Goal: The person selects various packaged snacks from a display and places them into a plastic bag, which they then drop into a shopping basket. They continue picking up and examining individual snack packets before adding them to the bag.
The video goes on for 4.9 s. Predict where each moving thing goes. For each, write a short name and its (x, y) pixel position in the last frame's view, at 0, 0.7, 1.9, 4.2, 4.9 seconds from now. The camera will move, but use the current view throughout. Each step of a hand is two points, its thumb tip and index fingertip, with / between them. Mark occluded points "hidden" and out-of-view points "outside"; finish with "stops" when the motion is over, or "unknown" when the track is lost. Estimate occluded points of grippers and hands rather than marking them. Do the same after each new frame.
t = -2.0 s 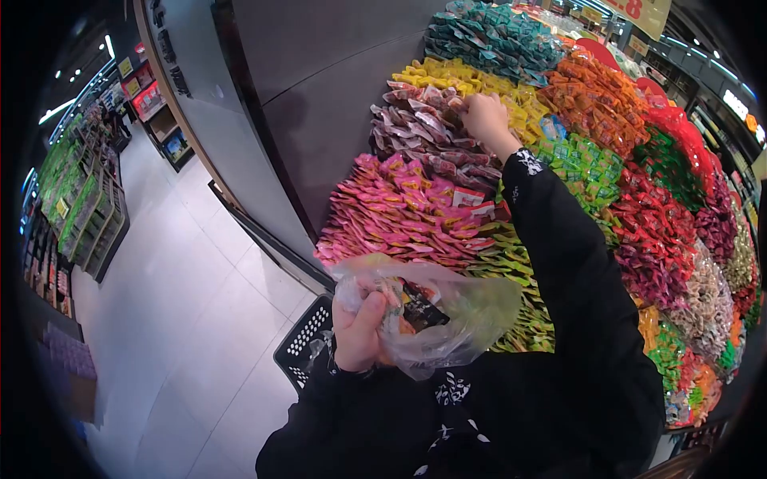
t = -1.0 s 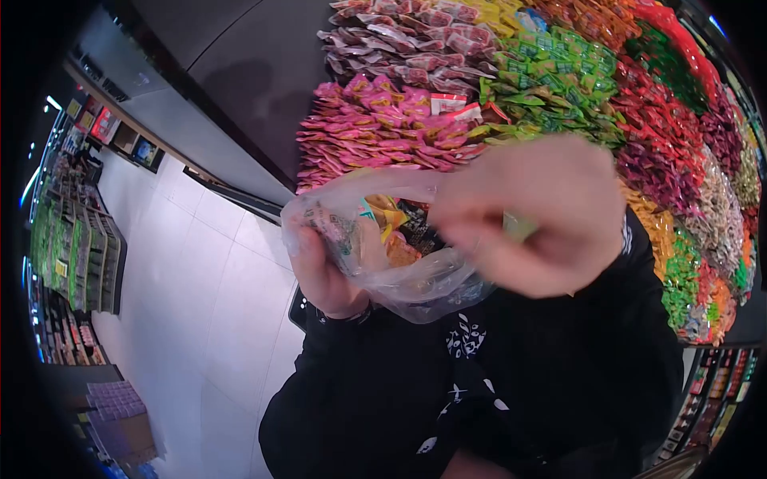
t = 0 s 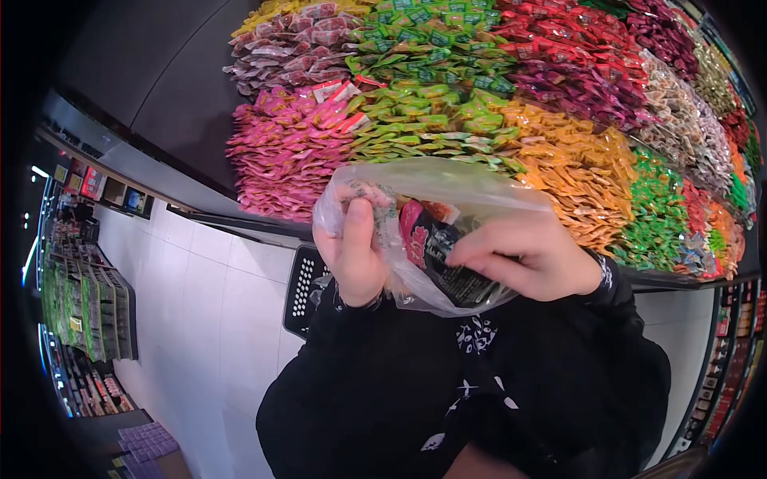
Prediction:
clear plastic bag: (425, 234) (597, 292) (692, 222) (721, 162) (729, 202)
black and pink snack packet: (446, 254) (605, 244) (697, 221) hidden hidden
left hand: (353, 206)/(362, 195) (589, 249)/(584, 211) (688, 211)/(690, 187) (717, 145)/(702, 122) (728, 213)/(727, 199)
right hand: (474, 262)/(461, 255) (623, 251)/(629, 197) (703, 221)/(699, 207) (711, 54)/(707, 44) (688, 201)/(687, 189)

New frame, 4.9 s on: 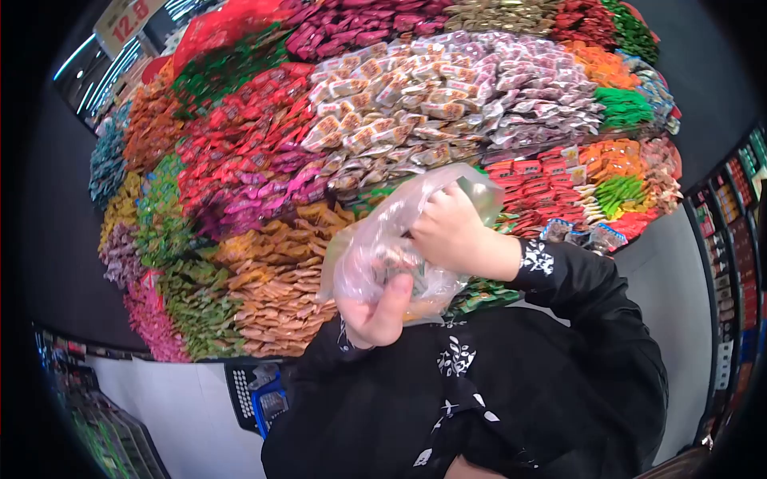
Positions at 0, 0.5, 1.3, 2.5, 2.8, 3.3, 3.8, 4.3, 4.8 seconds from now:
clear plastic bag: (405, 249) (486, 300) (689, 304) (700, 235) (706, 231) (712, 227) (710, 233) (701, 268) (654, 338)
white-edged red snack packet: hidden (452, 290) (699, 298) (705, 224) (707, 216) (712, 224) (708, 221) (701, 249) (664, 316)
left hand: (399, 280)/(395, 246) (441, 340)/(430, 293) (687, 318)/(695, 286) (703, 221)/(704, 216) (705, 217)/(703, 213) (714, 221)/(707, 220) (710, 232)/(707, 223) (702, 261)/(700, 249) (661, 334)/(661, 321)
right hand: (416, 242)/(414, 221) (462, 285)/(456, 277) (706, 307)/(707, 298) (714, 225)/(712, 216) (715, 216)/(709, 210) (714, 229)/(710, 216) (709, 234)/(702, 225) (700, 258)/(694, 258) (668, 328)/(661, 326)

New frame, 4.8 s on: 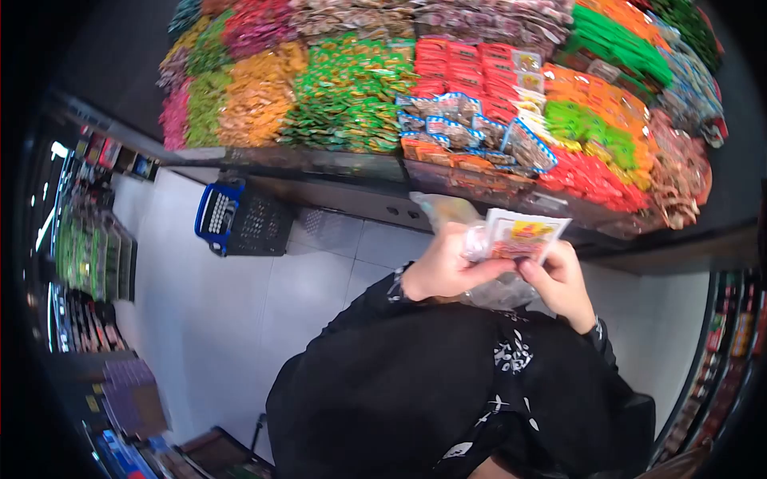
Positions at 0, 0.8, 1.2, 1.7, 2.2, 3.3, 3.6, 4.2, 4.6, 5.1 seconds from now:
clear plastic bag: (485, 257) (429, 290) (434, 282) (450, 242) (438, 104) (378, 67) (379, 57) (384, 62) (389, 70) (400, 66)
white-edged red snack packet: (523, 239) (434, 267) (434, 264) (493, 207) (556, 55) (527, 78) stops
left hand: (504, 266)/(512, 241) (419, 274)/(426, 260) (428, 268)/(435, 253) (411, 208)/(423, 210) (363, 85)/(318, 64) (285, 18)/(292, 5) (318, 22)/(292, 10) (334, 34)/(293, 21) (338, 34)/(296, 21) (331, 21)/(303, 11)
right hand: (520, 265)/(512, 255) (446, 270)/(454, 265) (444, 277)/(454, 264) (526, 204)/(505, 204) (568, 60)/(568, 55) (537, 81)/(537, 81) (536, 81)/(536, 78) (536, 73)/(532, 64) stops

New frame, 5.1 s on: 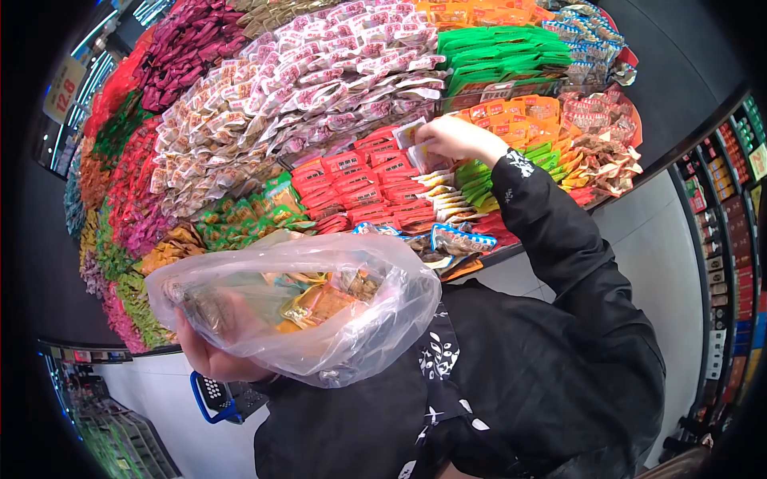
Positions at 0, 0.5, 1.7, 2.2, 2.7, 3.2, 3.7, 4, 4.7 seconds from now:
clear plastic bag: (302, 308) (291, 293) (250, 277) (205, 305) (169, 351) (270, 390) (329, 455) (284, 455) (174, 430)
lime green dried tofu packet: hidden hidden (273, 236) (202, 302) (171, 336) (232, 407) (316, 451) (281, 452) (161, 420)
left hand: (204, 316)/(169, 305) (213, 292)/(168, 302) (193, 290)/(189, 223) (155, 306)/(138, 267) (151, 369)/(131, 311) (221, 422)/(180, 371) (308, 455)/(267, 424) (283, 458)/(248, 431) (170, 429)/(159, 411)
right hand: (430, 150)/(420, 144) (428, 154)/(419, 145) (311, 264)/(286, 243) (256, 311)/(194, 288) (209, 355)/(163, 314) (285, 428)/(222, 408) (326, 451)/(279, 412) (290, 454)/(245, 416) (153, 414)/(147, 403)

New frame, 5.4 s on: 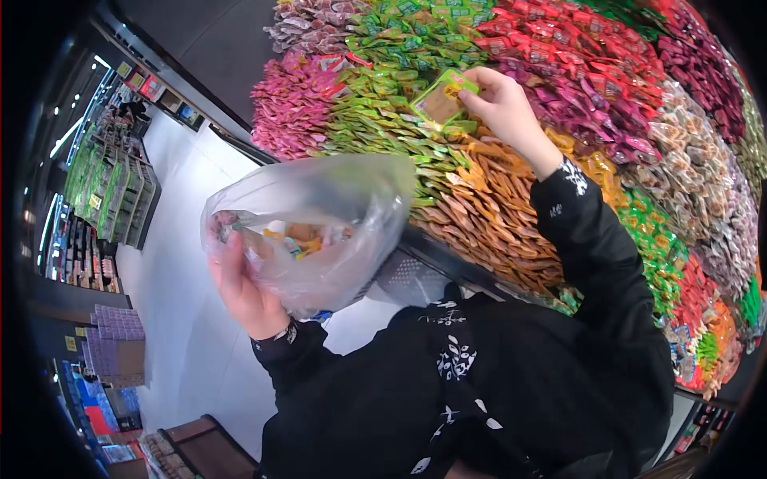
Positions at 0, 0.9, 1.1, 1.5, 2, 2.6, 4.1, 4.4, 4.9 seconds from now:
clear plastic bag: (309, 234) (276, 172) (272, 178) (278, 181) (275, 197) (267, 200) (535, 412) (581, 446) (609, 423)
lime green dried tofu packet: (442, 99) (404, 102) (406, 103) (385, 92) (380, 113) (374, 126) hidden hidden hidden
narrow bright green snack packet: hidden hidden hidden hidden hidden hidden (535, 417) (593, 447) (609, 412)
left hand: (231, 236)/(225, 214) (233, 177)/(235, 162) (232, 171)/(235, 155) (232, 178)/(239, 155) (236, 190)/(240, 170) (237, 196)/(249, 168) (516, 393)/(535, 374) (575, 437)/(592, 414) (602, 415)/(614, 404)
right hand: (461, 96)/(459, 87) (413, 107)/(410, 106) (418, 112)/(416, 112) (395, 94)/(395, 90) (385, 128)/(381, 120) (383, 137)/(384, 136) (550, 429)/(553, 432) (575, 465)/(583, 470) (619, 447)/(628, 448)

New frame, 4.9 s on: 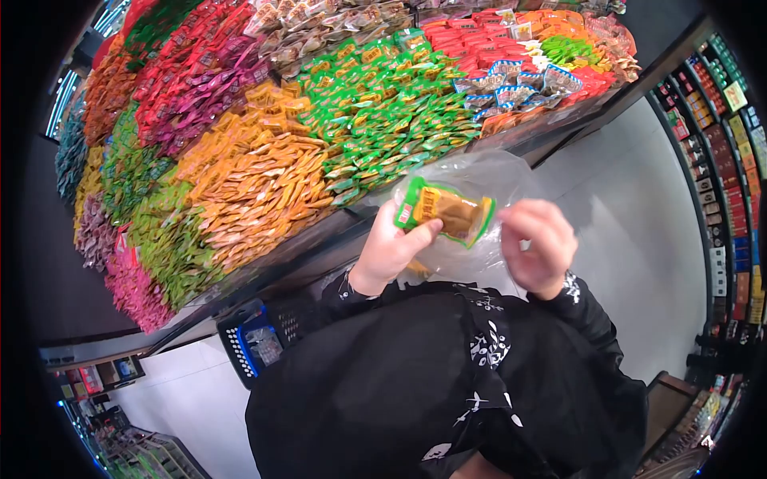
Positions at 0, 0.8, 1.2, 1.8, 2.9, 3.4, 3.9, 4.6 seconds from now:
clear plastic bag: (465, 216) (398, 190) (398, 175) (431, 159) (448, 246) (553, 237) (609, 203) (445, 296)
narrow bright green snack packet: (445, 211) (394, 64) (383, 87) hidden hidden hidden hidden hidden
yellow dried tofu packet: hidden hidden hidden (433, 178) (496, 216) (542, 198) (602, 176) (425, 270)
left hand: (437, 221)/(440, 198) (362, 187)/(367, 181) (351, 178)/(351, 163) (407, 181)/(397, 163) (442, 238)/(436, 213) (540, 225)/(536, 208) (606, 193)/(598, 178) (420, 309)/(411, 283)
right hand: (504, 220)/(503, 210) (406, 63)/(408, 50) (388, 87)/(389, 82) (456, 170)/(450, 169) (524, 226)/(530, 229) (571, 206)/(566, 203) (608, 156)/(593, 151) (438, 244)/(414, 238)

